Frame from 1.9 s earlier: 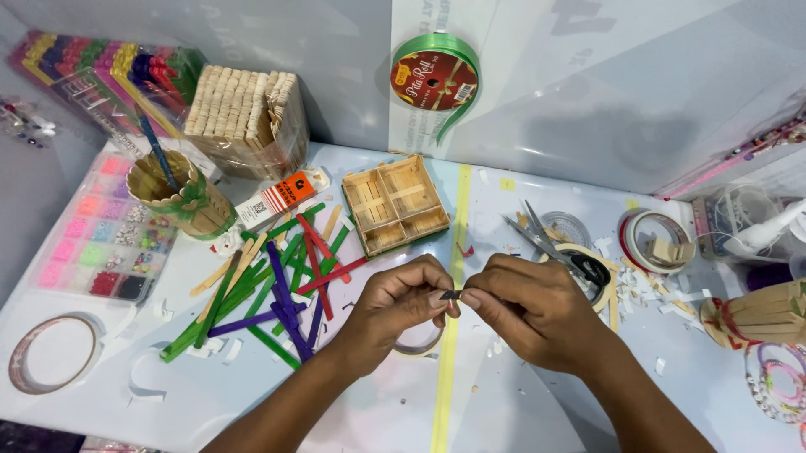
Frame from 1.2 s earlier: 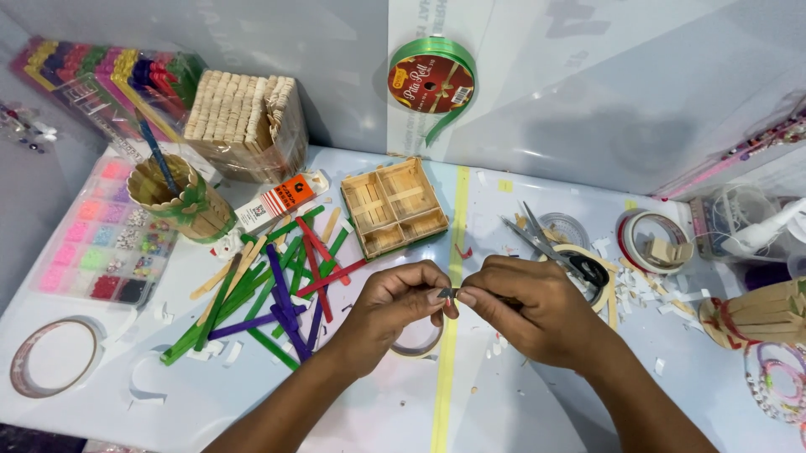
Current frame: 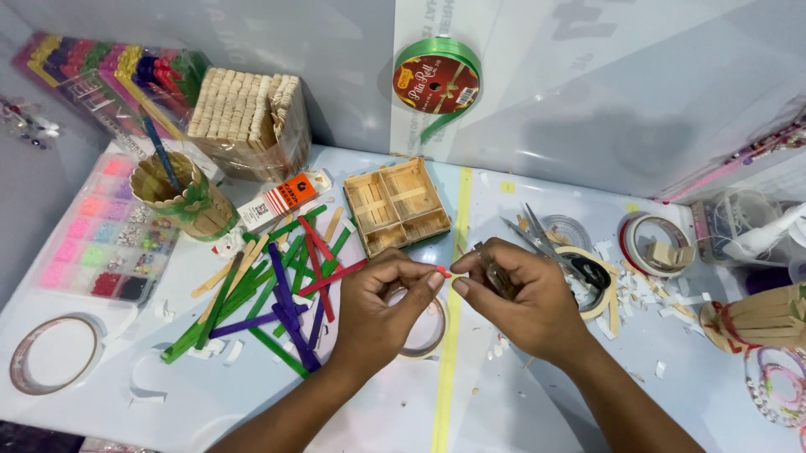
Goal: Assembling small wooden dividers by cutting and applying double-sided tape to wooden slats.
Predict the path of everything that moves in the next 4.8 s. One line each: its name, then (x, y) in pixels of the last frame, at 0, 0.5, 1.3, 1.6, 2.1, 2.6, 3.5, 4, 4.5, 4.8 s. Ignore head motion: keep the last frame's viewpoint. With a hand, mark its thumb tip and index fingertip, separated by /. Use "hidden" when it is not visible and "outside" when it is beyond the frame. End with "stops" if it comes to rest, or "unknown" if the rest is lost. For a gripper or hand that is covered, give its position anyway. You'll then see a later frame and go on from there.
small metal craft knife with yellow end: (497, 274) (490, 277) (495, 277) (494, 278) (494, 279) (491, 289) (492, 289) (491, 289) (497, 283) (495, 316)
tiny red wooden piece with white tape: (445, 272) (449, 278) (431, 267) (437, 271) (438, 272) (439, 276) (438, 277) (440, 278) (422, 254) (421, 255)
left hand: (440, 276)/(444, 276) (446, 281)/(445, 282) (426, 269)/(426, 274) (430, 272)/(431, 277) (431, 272)/(431, 280) (432, 271)/(435, 283) (433, 271)/(434, 283) (434, 274)/(437, 284) (413, 256)/(418, 257) (414, 255)/(416, 256)
right hand: (457, 282)/(454, 279) (455, 282)/(460, 294) (452, 280)/(451, 287) (446, 285)/(442, 267) (448, 281)/(447, 276) (437, 290)/(442, 279) (443, 288)/(449, 284) (445, 288)/(449, 288) (491, 291)/(473, 276) (485, 326)/(487, 297)

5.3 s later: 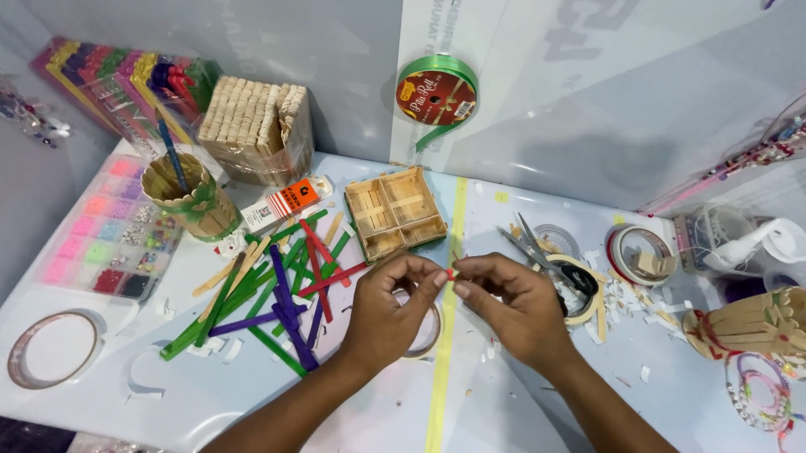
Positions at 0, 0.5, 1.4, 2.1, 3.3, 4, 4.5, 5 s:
small metal craft knife with yellow end: hidden hidden (496, 314) (517, 302) (489, 317) (485, 316) (477, 308) (473, 305)
tiny red wooden piece with white tape: (450, 273) (451, 274) (431, 264) (418, 253) (457, 296) stops
left hand: (447, 274)/(443, 274) (448, 284)/(453, 273) (422, 267)/(435, 273) (410, 256)/(421, 255) (458, 298)/(459, 305) (458, 300)/(460, 306) (451, 296)/(455, 303) (448, 301)/(451, 308)
right hand: (458, 289)/(452, 268) (454, 283)/(463, 285) (492, 316)/(492, 311) (507, 286)/(490, 286) (469, 309)/(455, 293) stops

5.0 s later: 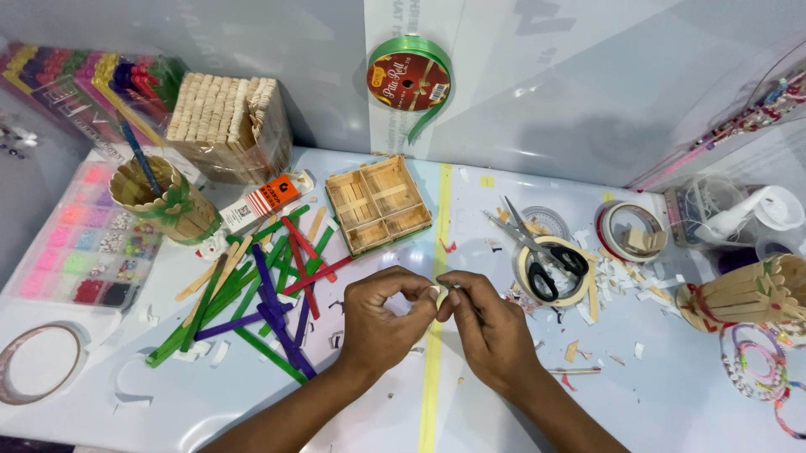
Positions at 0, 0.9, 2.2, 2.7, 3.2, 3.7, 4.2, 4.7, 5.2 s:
small metal craft knife with yellow end: (458, 293) (463, 293) (481, 297) (484, 295) (463, 290) (460, 291) (464, 299) (467, 301) (473, 312)
left hand: (432, 291)/(435, 298) (432, 286)/(435, 289) (440, 286)/(447, 282) (448, 287)/(455, 278) (435, 282)/(444, 282) (436, 283)/(446, 287) stops
right hand: (455, 300)/(443, 279) (456, 297)/(445, 273) (451, 294)/(454, 284) (456, 290)/(453, 295) (468, 298)/(451, 274) (468, 300)/(450, 268) (453, 303)/(449, 293) stops

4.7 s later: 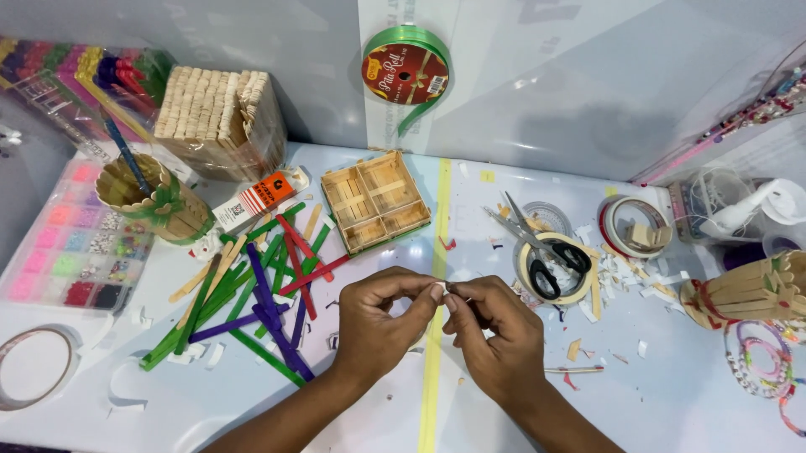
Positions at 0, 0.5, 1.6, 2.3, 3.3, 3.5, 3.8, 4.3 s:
small metal craft knife with yellow end: (467, 302) (473, 315) (474, 321) (481, 319) (477, 329) (475, 329) (478, 337) hidden
tiny red wooden piece with white tape: (441, 286) (440, 287) (439, 286) (440, 287) (460, 306) (460, 308) (455, 295) (451, 289)
left hand: (439, 289)/(443, 287) (438, 288)/(441, 287) (435, 287)/(439, 285) (436, 286)/(440, 291) (451, 315)/(454, 312) (453, 314)/(455, 310) (453, 305)/(449, 295) (447, 289)/(447, 294)
right hand: (452, 301)/(451, 293) (449, 299)/(448, 290) (448, 300)/(448, 291) (453, 297)/(449, 285) (471, 307)/(468, 299) (472, 308)/(467, 300) (466, 298)/(461, 295) (456, 293)/(455, 299)

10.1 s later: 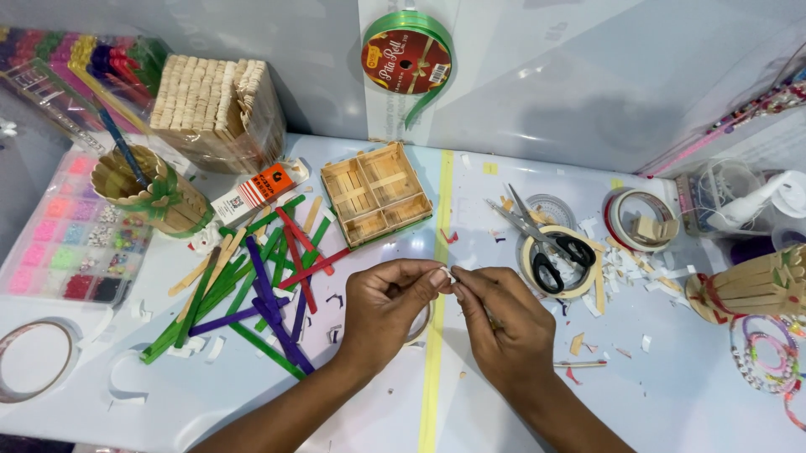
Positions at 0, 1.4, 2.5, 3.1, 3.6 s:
small metal craft knife with yellow end: (492, 317) (492, 317) (491, 318) (493, 316) (511, 304)

